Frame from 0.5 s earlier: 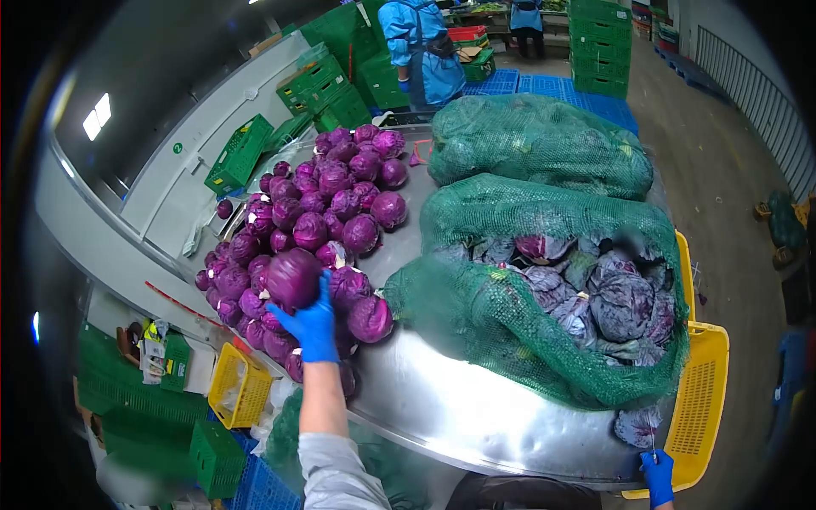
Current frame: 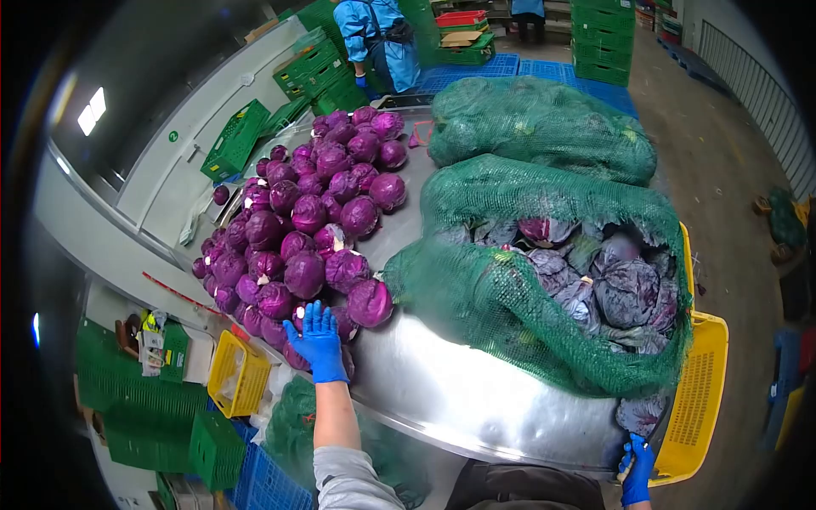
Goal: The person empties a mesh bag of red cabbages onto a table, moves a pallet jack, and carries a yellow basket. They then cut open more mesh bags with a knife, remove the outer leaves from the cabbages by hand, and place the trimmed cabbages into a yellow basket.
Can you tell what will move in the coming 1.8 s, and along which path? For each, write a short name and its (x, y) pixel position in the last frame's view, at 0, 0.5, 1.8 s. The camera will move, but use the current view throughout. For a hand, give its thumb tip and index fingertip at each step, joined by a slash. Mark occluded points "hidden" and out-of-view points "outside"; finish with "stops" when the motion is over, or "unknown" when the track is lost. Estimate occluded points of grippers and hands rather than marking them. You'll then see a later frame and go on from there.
untrimmed red cabbage: (626, 293) (626, 293) (679, 417)
loose outer cabbage leaves: (640, 413) (664, 400) (742, 405)
knife: (626, 467) (662, 437) (715, 424)
left hand: (284, 323)/(308, 305) (362, 310)/(393, 304) (655, 455)/(659, 403)
right hand: (637, 442)/(634, 439) (679, 414)/(680, 406) (697, 440)/(715, 403)

